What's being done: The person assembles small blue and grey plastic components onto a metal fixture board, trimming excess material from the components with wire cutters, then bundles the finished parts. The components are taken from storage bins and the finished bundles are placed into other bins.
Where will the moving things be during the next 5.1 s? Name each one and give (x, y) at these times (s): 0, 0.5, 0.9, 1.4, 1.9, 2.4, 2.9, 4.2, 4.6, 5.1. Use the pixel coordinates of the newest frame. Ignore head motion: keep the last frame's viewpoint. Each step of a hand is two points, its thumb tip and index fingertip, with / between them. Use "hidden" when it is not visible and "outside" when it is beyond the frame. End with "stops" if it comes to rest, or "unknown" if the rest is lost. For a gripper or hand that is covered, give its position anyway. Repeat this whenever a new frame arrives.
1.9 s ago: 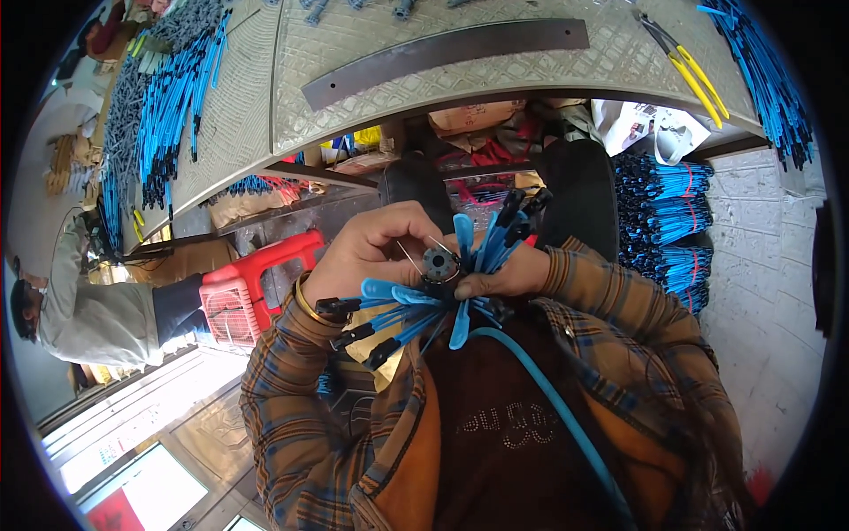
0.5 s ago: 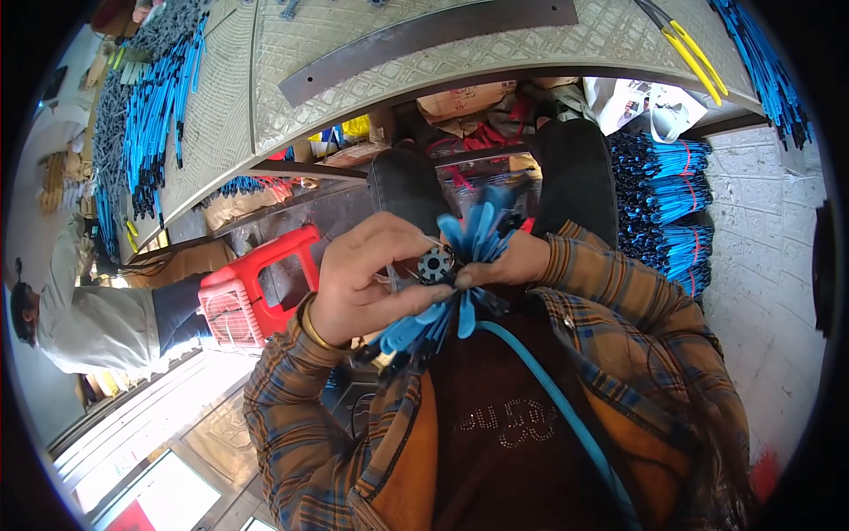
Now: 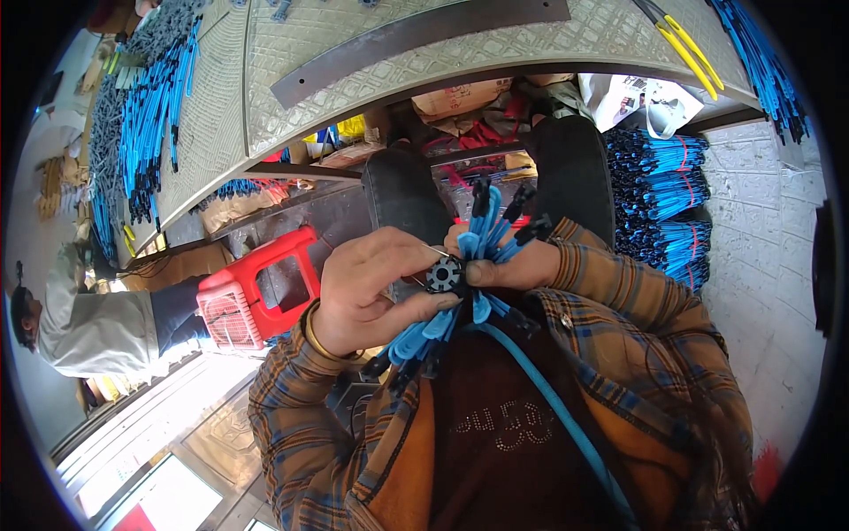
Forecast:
blue rib assembly with grey hub: (447, 281) (464, 318) (397, 168) (389, 184) (392, 210) (406, 209) (390, 202) (410, 211) (413, 185) (406, 204)
yellow-handled wire cutters: (678, 41) (678, 41) (678, 41) (678, 41) (678, 41) (678, 41) (668, 26) (528, 240) (545, 223) (521, 246)
left hand: (448, 304)/(443, 263) (450, 308)/(450, 237) (371, 243)/(291, 198) (408, 183)/(383, 157) (419, 210)/(405, 185) (430, 211)/(419, 188) (434, 207)/(420, 186) (434, 231)/(431, 168) (440, 228)/(440, 172) (438, 245)/(444, 193)
right hand: (465, 279)/(447, 268) (475, 313)/(438, 292) (418, 183)/(410, 159) (403, 239)/(395, 179) (464, 219)/(407, 181) (436, 184)/(443, 187) (676, 47)/(687, 39) (549, 255)/(517, 249) (569, 230)/(529, 187) (572, 256)/(519, 262)

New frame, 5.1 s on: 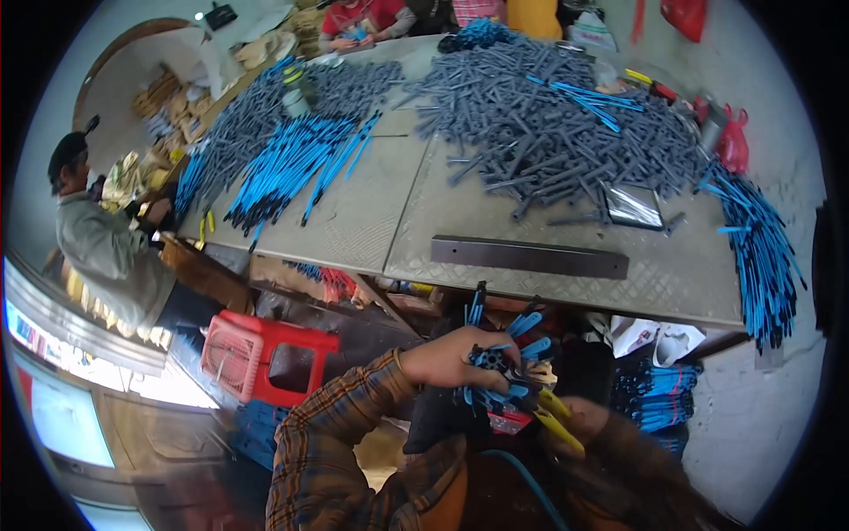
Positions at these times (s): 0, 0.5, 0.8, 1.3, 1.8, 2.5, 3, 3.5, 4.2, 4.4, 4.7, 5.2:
blue rib assembly with grey hub: (494, 358) (473, 358) (466, 358) (468, 370) (467, 374) (458, 375) (457, 377) (459, 372) (445, 302) (349, 228) (324, 193) (353, 197)
yellow-handled wire cutters: (548, 409) (539, 407) (539, 378) (537, 399) (545, 397) (535, 400) (535, 405) (540, 405) (594, 353) (687, 300) (698, 273) (702, 281)
left hand: (502, 391)/(518, 361) (500, 388)/(511, 356) (501, 389)/(513, 353) (503, 402)/(521, 366) (504, 403)/(521, 368) (494, 406)/(513, 367) (490, 408)/(515, 375) (495, 409)/(511, 377) (464, 318)/(465, 284) (364, 181)/(359, 157) (332, 141)/(319, 132) (385, 131)/(379, 113)
right hand: (576, 423)/(538, 422) (562, 421)/(529, 410) (552, 415)/(541, 380) (563, 411)/(545, 429) (566, 408)/(557, 421) (554, 409)/(543, 423) (553, 415)/(540, 428) (556, 415)/(541, 430) (597, 376)/(602, 357) (677, 326)/(688, 314) (705, 287)/(715, 281) (747, 272)/(750, 271)

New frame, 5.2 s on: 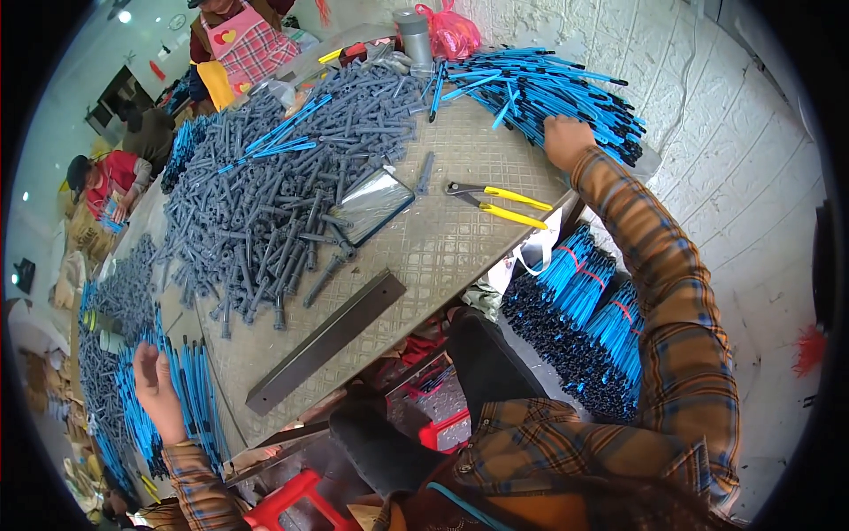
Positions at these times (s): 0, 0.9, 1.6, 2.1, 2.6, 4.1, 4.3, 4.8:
bunch of blue ribs with black tips: hidden (444, 167) (377, 428) (369, 426) (364, 485) (381, 441) (384, 426) (360, 411)
left hand: (156, 358)/(143, 343) (349, 358)/(345, 338) (376, 463)/(368, 440) (304, 472)/(331, 469) (333, 505)/(365, 502) (371, 465)/(373, 452) (399, 438)/(409, 442) (383, 425)/(400, 409)
right hand: (549, 133)/(552, 128) (459, 177)/(461, 159) (468, 393)/(457, 379) (497, 400)/(491, 386) (555, 168)/(564, 161) (472, 200)/(472, 199) (439, 110)/(447, 104) (470, 106)/(475, 107)

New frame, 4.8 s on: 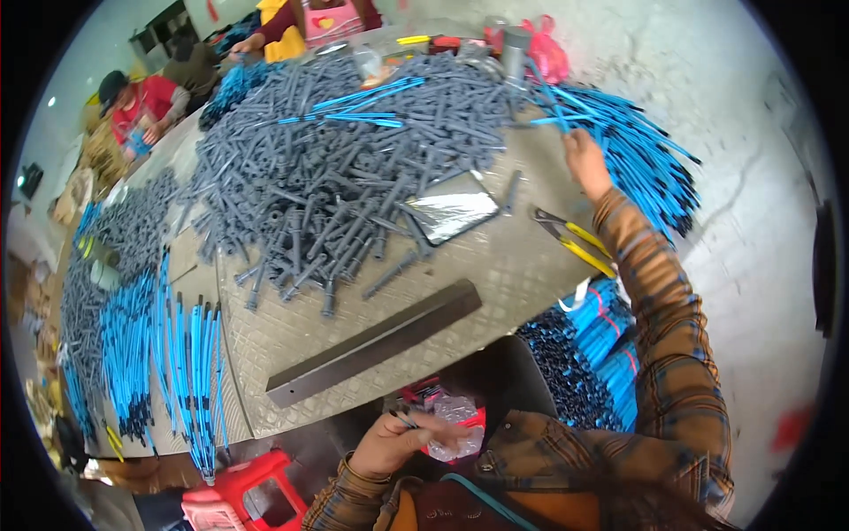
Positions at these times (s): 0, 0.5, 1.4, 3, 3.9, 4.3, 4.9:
bunch of blue ribs with black tips: (409, 421) (379, 397) (469, 423) (436, 410) (460, 421) (431, 389) (431, 387)
left hand: (432, 439)/(451, 424) (375, 408)/(379, 373) (470, 448)/(491, 413) (410, 377)/(420, 360) (475, 407)/(479, 380) (438, 356)/(429, 349) (442, 370)/(423, 353)
right hand: (564, 139)/(565, 140) (533, 405)/(529, 382) (687, 168)/(690, 163) (557, 416)/(553, 407) (576, 361)/(570, 354) (564, 431)/(562, 427) (560, 425)/(563, 409)

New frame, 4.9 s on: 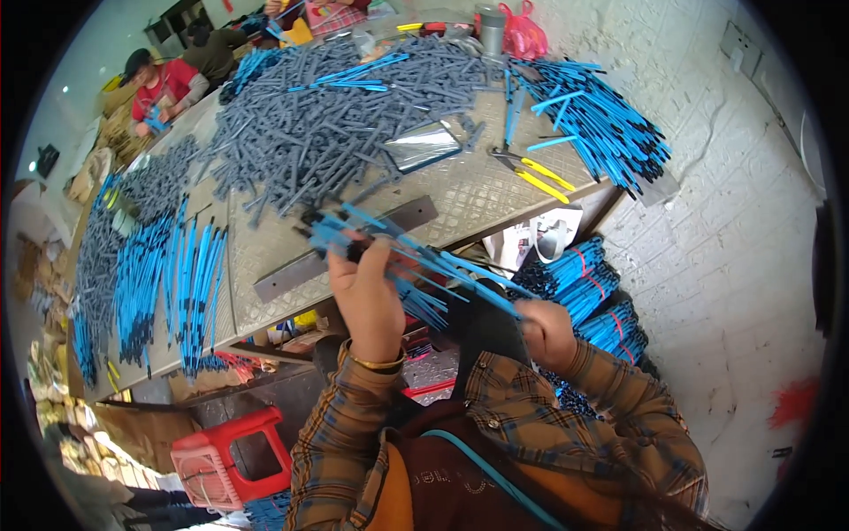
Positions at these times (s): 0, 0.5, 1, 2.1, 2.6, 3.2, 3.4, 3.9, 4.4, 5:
bunch of blue ribs with black tips: (374, 263) (366, 270) (366, 285) (353, 274) (381, 270) (366, 295) (364, 283) (331, 265) (322, 281) (304, 356)
left hand: (378, 236)/(365, 225) (354, 287)/(361, 269) (375, 291)/(382, 272) (350, 252)/(345, 242) (336, 255)/(344, 243) (366, 297)/(379, 276) (363, 282)/(371, 253) (332, 237)/(316, 232) (312, 252)/(305, 252) (308, 306)/(316, 298)
right hand: (512, 332)/(511, 312) (505, 129)/(517, 138) (522, 112)/(521, 117) (460, 342)/(460, 332) (530, 236)/(523, 213) (578, 142)/(584, 141) (569, 129)/(575, 127) (474, 307)/(479, 303) (455, 322)/(453, 316) (417, 352)/(398, 324)

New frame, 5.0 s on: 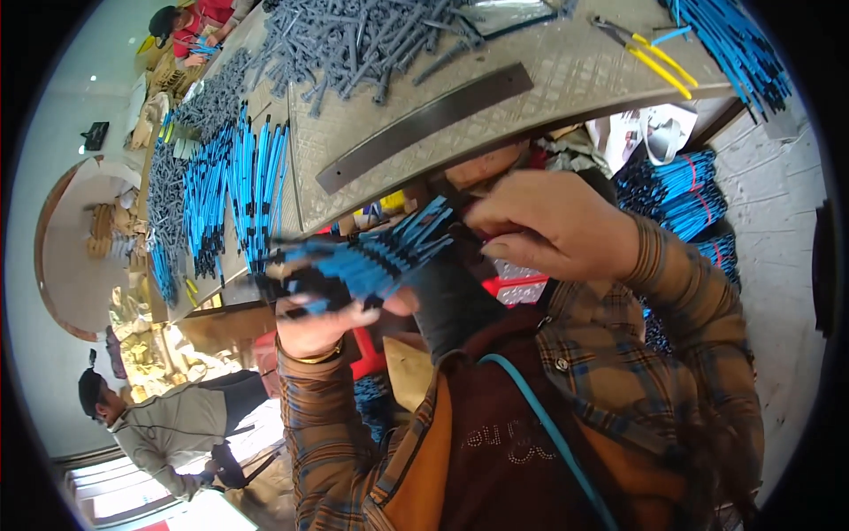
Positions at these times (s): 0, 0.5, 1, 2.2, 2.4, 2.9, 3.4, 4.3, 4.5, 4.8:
bunch of blue ribs with black tips: (356, 263) (350, 343) (353, 371) (380, 175) (385, 168) (388, 163) (389, 168) stops
left hand: (359, 202)/(372, 190) (371, 281)/(393, 288) (392, 353)/(413, 376) (409, 203)/(412, 179) (414, 194)/(418, 169) (411, 169)/(411, 147) (412, 176)/(414, 155) (416, 181)/(421, 162) stops
right hand: (501, 261)/(480, 222) (444, 336)/(379, 242) (474, 350)/(404, 285) (510, 9)/(512, 7) (507, 8)/(510, 7) (433, 35)/(433, 28) (419, 123)/(387, 115) (400, 140)/(381, 130) (410, 142)/(392, 132) (409, 148)/(391, 137)

